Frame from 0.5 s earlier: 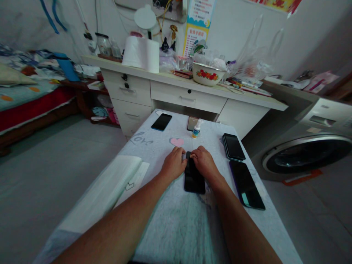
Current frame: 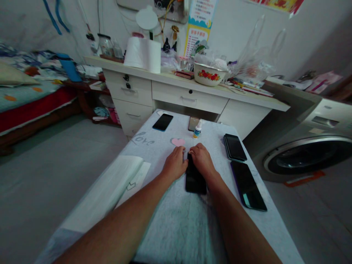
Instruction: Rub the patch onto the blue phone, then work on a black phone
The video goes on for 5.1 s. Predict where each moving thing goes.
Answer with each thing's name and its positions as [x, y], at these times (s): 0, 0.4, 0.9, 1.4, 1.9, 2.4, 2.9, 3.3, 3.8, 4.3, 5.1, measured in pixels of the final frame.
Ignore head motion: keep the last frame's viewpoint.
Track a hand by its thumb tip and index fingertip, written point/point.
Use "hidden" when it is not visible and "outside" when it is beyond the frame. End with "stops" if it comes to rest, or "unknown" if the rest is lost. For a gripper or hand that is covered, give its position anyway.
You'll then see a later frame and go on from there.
small yellowish wipe: [191, 155] [190, 155] [189, 160] [195, 157] [201, 154] [199, 153] [190, 152] [189, 153] [192, 151] [196, 152] [202, 154]
left hand: [185, 160]/[186, 151] [184, 160]/[186, 150] [185, 160]/[186, 150] [185, 161]/[187, 151] [187, 160]/[189, 156] [187, 160]/[189, 155] [186, 160]/[187, 158] stops
right hand: [191, 152]/[189, 153] [191, 154]/[189, 157] [191, 159]/[189, 162] [192, 151]/[190, 153] [202, 152]/[200, 155] [201, 152]/[199, 154] [191, 151]/[189, 154] [190, 153]/[188, 156] [192, 151]/[191, 152] [190, 151]/[188, 153] [204, 153]/[201, 155]

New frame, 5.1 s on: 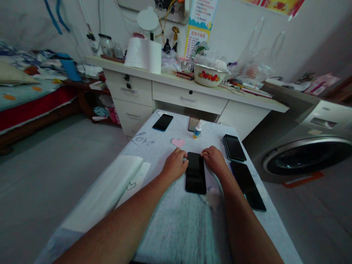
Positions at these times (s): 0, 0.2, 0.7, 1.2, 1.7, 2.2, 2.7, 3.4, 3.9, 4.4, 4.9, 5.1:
small yellowish wipe: [202, 155] [202, 155] [196, 155] [190, 154] [189, 157] [188, 169] [193, 158] [193, 156] [192, 156] [202, 154] [194, 153] [191, 152]
right hand: [204, 153]/[201, 155] [203, 154]/[201, 156] [197, 154]/[195, 156] [190, 153]/[188, 155] [189, 156]/[187, 158] [189, 168]/[187, 171] [194, 157]/[192, 158] [194, 155]/[191, 157] [192, 155]/[190, 156] [202, 153]/[200, 155] [194, 151]/[193, 154] [191, 151]/[190, 154]

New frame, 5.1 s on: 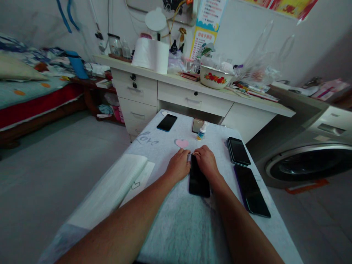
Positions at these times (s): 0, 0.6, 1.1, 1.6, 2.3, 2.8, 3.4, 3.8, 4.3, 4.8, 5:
small yellowish wipe: [195, 154] [193, 159] [199, 154] [208, 156] [194, 161] [198, 156] [203, 154] [195, 154] [193, 159] [193, 161] [193, 156]
right hand: [196, 153]/[194, 155] [193, 159]/[190, 160] [199, 153]/[197, 155] [208, 156]/[205, 157] [196, 159]/[194, 162] [199, 155]/[196, 158] [203, 154]/[200, 156] [194, 152]/[193, 155] [193, 159]/[190, 161] [192, 161]/[190, 162] [193, 156]/[191, 158]

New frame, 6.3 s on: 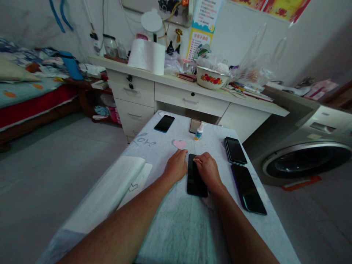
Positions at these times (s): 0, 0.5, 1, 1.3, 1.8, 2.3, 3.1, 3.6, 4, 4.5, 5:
small yellowish wipe: [196, 161] [191, 162] [202, 157] [205, 159] [205, 160] [197, 164] [198, 162] [191, 162] [203, 159] [202, 163] [194, 167]
right hand: [197, 159]/[194, 161] [191, 161]/[188, 164] [203, 156]/[200, 158] [205, 158]/[203, 159] [205, 159]/[204, 160] [198, 164]/[195, 165] [199, 160]/[197, 162] [192, 161]/[190, 163] [205, 158]/[202, 160] [204, 162]/[201, 164] [195, 165]/[193, 168]

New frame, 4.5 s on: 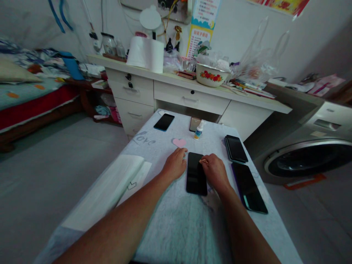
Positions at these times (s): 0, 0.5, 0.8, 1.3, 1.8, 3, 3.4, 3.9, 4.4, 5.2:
small yellowish wipe: [202, 161] [193, 165] [191, 166] [200, 162] [204, 161] [196, 161] [204, 159] [202, 162] [196, 165] [194, 168]
right hand: [203, 160]/[200, 162] [195, 164]/[192, 167] [192, 165]/[190, 168] [201, 162]/[199, 163] [205, 160]/[203, 161] [198, 160]/[195, 162] [206, 159]/[203, 160] [203, 161]/[201, 162] [197, 164]/[195, 167] [197, 167]/[193, 169]

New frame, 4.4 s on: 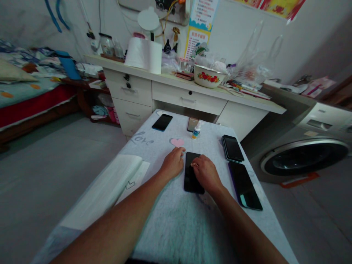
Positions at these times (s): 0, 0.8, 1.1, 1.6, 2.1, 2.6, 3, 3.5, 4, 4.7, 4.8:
small yellowish wipe: [193, 164] [192, 167] [199, 164] [203, 163] [191, 166] [192, 164] [200, 162] [201, 162] [192, 167] [194, 168] [197, 167]
right hand: [195, 163]/[192, 167] [194, 166]/[191, 168] [201, 164]/[198, 166] [204, 163]/[201, 164] [193, 166]/[190, 169] [194, 164]/[191, 166] [202, 162]/[199, 163] [203, 162]/[200, 164] [194, 167]/[191, 169] [197, 167]/[193, 169] [199, 167]/[195, 169]

